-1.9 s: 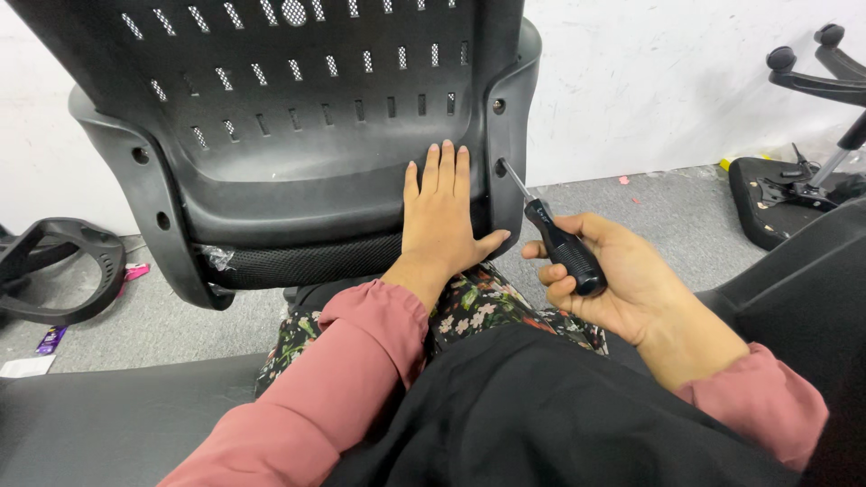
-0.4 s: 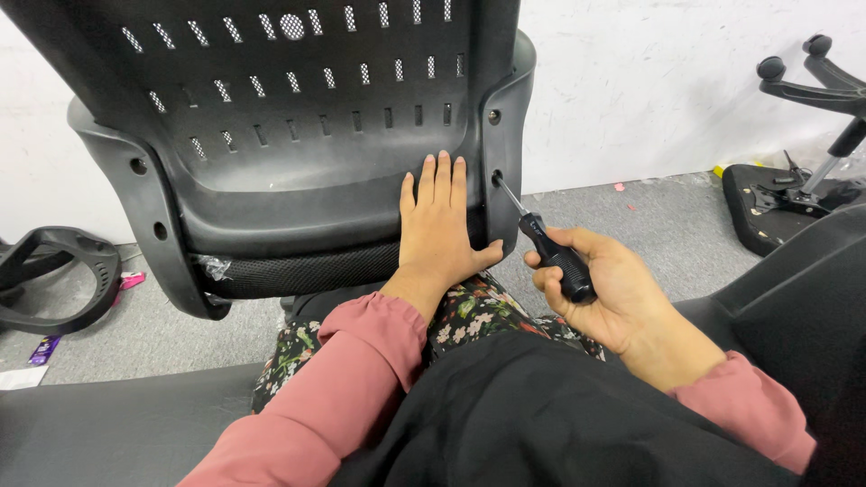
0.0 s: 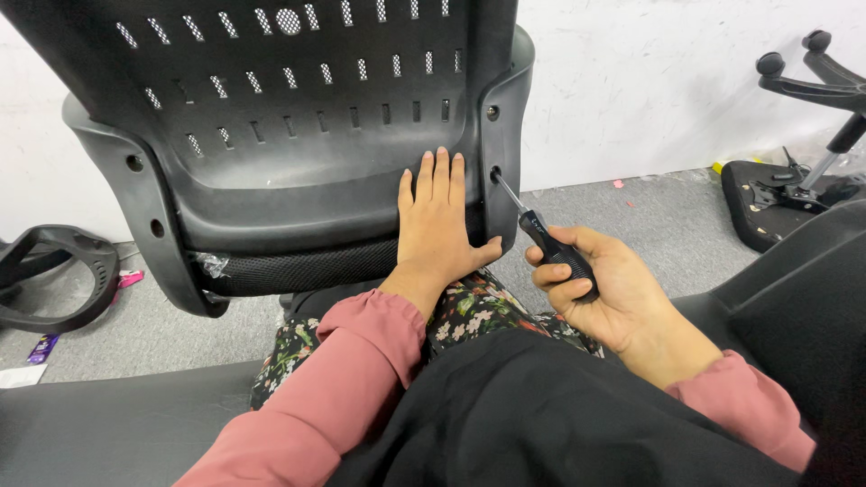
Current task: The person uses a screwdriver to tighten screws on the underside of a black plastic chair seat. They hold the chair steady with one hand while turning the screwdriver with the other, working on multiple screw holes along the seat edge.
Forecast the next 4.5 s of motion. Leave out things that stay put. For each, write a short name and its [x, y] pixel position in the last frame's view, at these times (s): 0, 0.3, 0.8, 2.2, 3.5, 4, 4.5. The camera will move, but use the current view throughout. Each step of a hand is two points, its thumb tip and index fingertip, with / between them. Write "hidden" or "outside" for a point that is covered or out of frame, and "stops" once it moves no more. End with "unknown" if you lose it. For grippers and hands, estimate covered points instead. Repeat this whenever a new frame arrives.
black-handled screwdriver: [547, 242] [545, 230] [555, 225] [543, 224] [535, 223] [541, 219] [546, 190]
left hand: [497, 244]/[453, 155] [494, 244]/[451, 158] [523, 176]/[530, 204] [534, 175]/[520, 201] [535, 187]/[537, 209] [463, 212]/[453, 151] [453, 208]/[452, 187]
right hand: [559, 229]/[542, 245] [561, 217]/[540, 228] [559, 206]/[542, 224] [559, 202]/[538, 214] [515, 230]/[537, 210] [550, 201]/[535, 184] [550, 181]/[540, 187]

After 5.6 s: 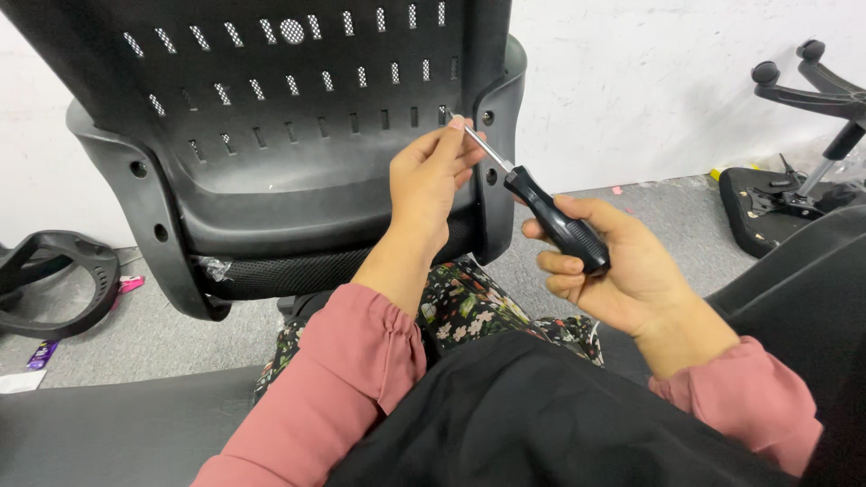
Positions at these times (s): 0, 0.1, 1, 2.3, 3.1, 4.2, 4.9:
black-handled screwdriver: [540, 204] [542, 207] [540, 282] [548, 281] [558, 237] stops
left hand: [458, 121]/[474, 127] [463, 115]/[474, 119] [428, 207]/[416, 171] [430, 207]/[416, 170] [494, 229]/[476, 168] [458, 219]/[443, 160] [454, 215]/[452, 194]
right hand: [567, 199]/[534, 214] [573, 207]/[518, 200] [561, 277]/[518, 281] [580, 319]/[543, 282] [576, 223]/[559, 237] [570, 227]/[554, 237] [569, 230]/[553, 245]

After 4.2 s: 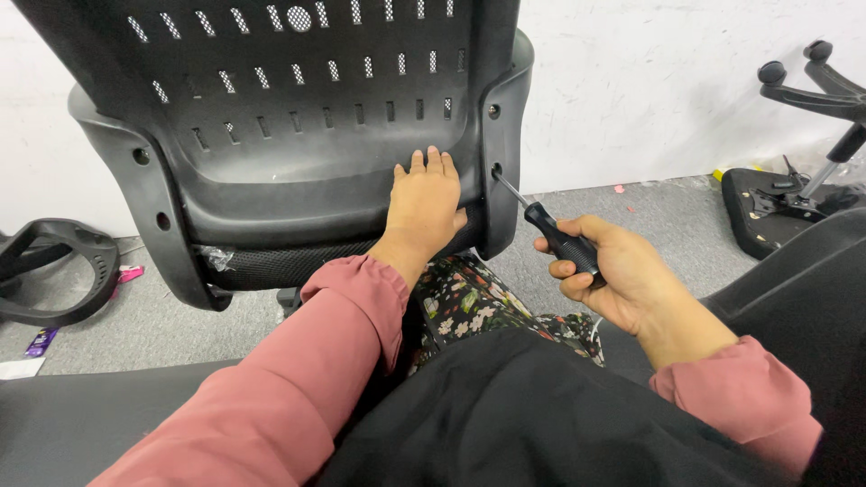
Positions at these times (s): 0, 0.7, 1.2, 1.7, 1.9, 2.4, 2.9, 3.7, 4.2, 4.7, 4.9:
black-handled screwdriver: [552, 234] [552, 235] [550, 231] [556, 201] [539, 198] [533, 187] [523, 188] [546, 206] [537, 199] [541, 200] [561, 191]
left hand: [457, 214]/[443, 154] [453, 210]/[451, 189] [450, 208]/[450, 191] [450, 214]/[448, 191] [449, 212]/[450, 194] [451, 211]/[451, 194] [451, 193]/[450, 169] [447, 212]/[441, 187] stops
right hand: [569, 224]/[553, 233] [568, 226]/[552, 241] [564, 221]/[550, 233] [567, 186]/[549, 193] [543, 205]/[535, 187] [547, 200]/[529, 195] [521, 201]/[528, 200] [542, 187]/[530, 200] [535, 205]/[523, 184] [554, 178]/[549, 165] [586, 164]/[564, 182]

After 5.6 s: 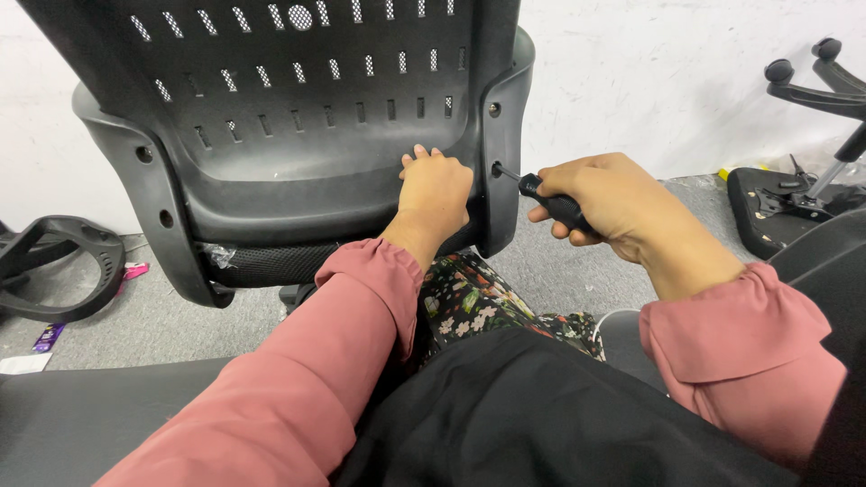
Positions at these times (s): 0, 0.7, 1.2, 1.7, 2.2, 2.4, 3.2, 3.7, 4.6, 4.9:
black-handled screwdriver: [544, 196] [542, 200] [545, 198] [564, 198] [568, 189] [567, 186] [555, 194] [541, 194] [543, 206] [551, 208]
left hand: [450, 209]/[445, 181] [451, 204]/[448, 187] [536, 159]/[525, 192] [534, 169]/[530, 182] [465, 211]/[459, 150] [464, 209]/[458, 150] [464, 209]/[455, 153] [464, 209]/[456, 153] [520, 170]/[525, 179] [491, 154]/[478, 170]
right hand: [545, 182]/[532, 190] [533, 213]/[536, 185] [530, 200]/[539, 189] [593, 172]/[545, 203] [587, 173]/[563, 183] [588, 172]/[568, 179] [556, 181]/[539, 172] [536, 194]/[530, 173] [552, 179]/[530, 185] [564, 190]/[531, 205]

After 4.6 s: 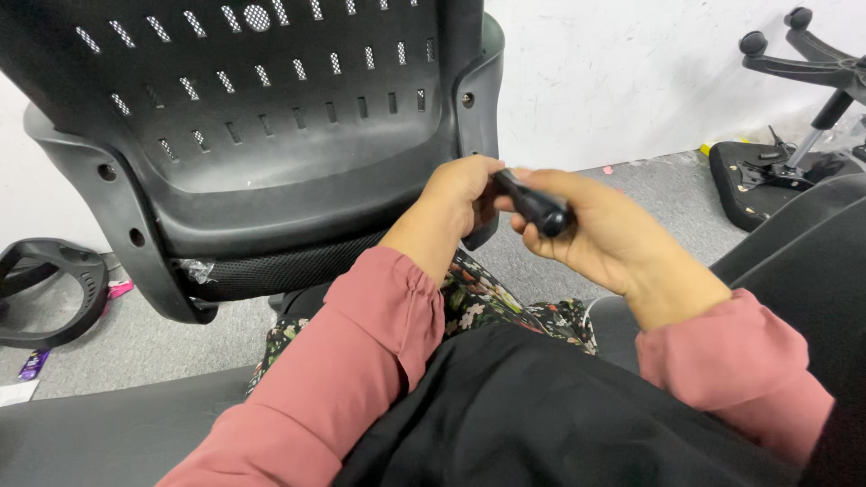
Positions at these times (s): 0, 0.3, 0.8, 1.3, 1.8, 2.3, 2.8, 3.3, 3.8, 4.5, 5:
black-handled screwdriver: [522, 198] [529, 199] [527, 191] [530, 188] [521, 183] [512, 182] [539, 186] [532, 190] [523, 176] [529, 186] [541, 193]
left hand: [497, 161]/[503, 171] [467, 147]/[455, 165] [438, 213]/[420, 151] [450, 202]/[422, 153] [449, 203]/[426, 164] [447, 203]/[426, 161] [446, 206]/[426, 166] [436, 205]/[430, 179] stops
right hand: [526, 170]/[506, 177] [540, 180]/[509, 197] [533, 174]/[528, 180] [529, 185]/[517, 169] [510, 192]/[510, 163] [514, 202]/[502, 167] [545, 164]/[521, 179] [534, 185]/[518, 169] [527, 185]/[510, 162] [515, 200]/[530, 152] [556, 178]/[523, 193]

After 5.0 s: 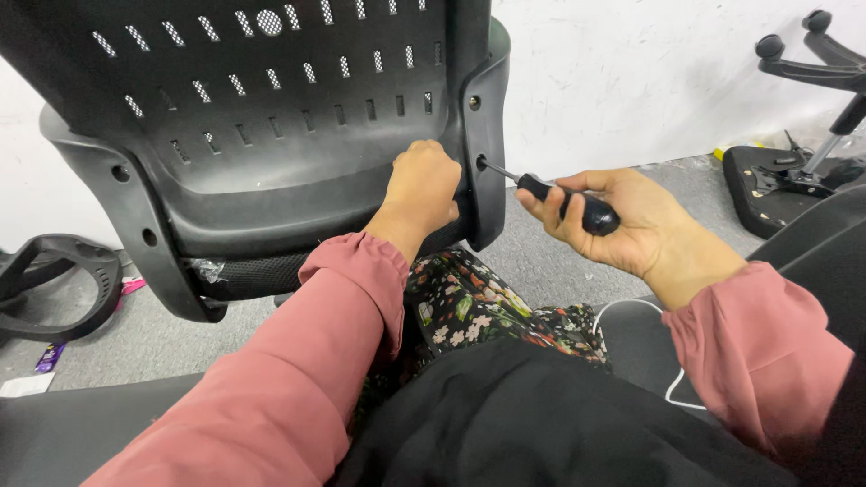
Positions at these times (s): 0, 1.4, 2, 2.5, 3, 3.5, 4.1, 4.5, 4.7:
black-handled screwdriver: [549, 195] [558, 185] [545, 200] [528, 203] [542, 200] [552, 186] [552, 179] [522, 177] [519, 177]
right hand: [565, 180]/[532, 195] [593, 167]/[559, 177] [550, 199]/[537, 180] [529, 219]/[523, 181] [538, 185]/[529, 186] [555, 179]/[542, 171] [555, 174]/[543, 166] [527, 177]/[527, 170] [519, 178]/[525, 174]

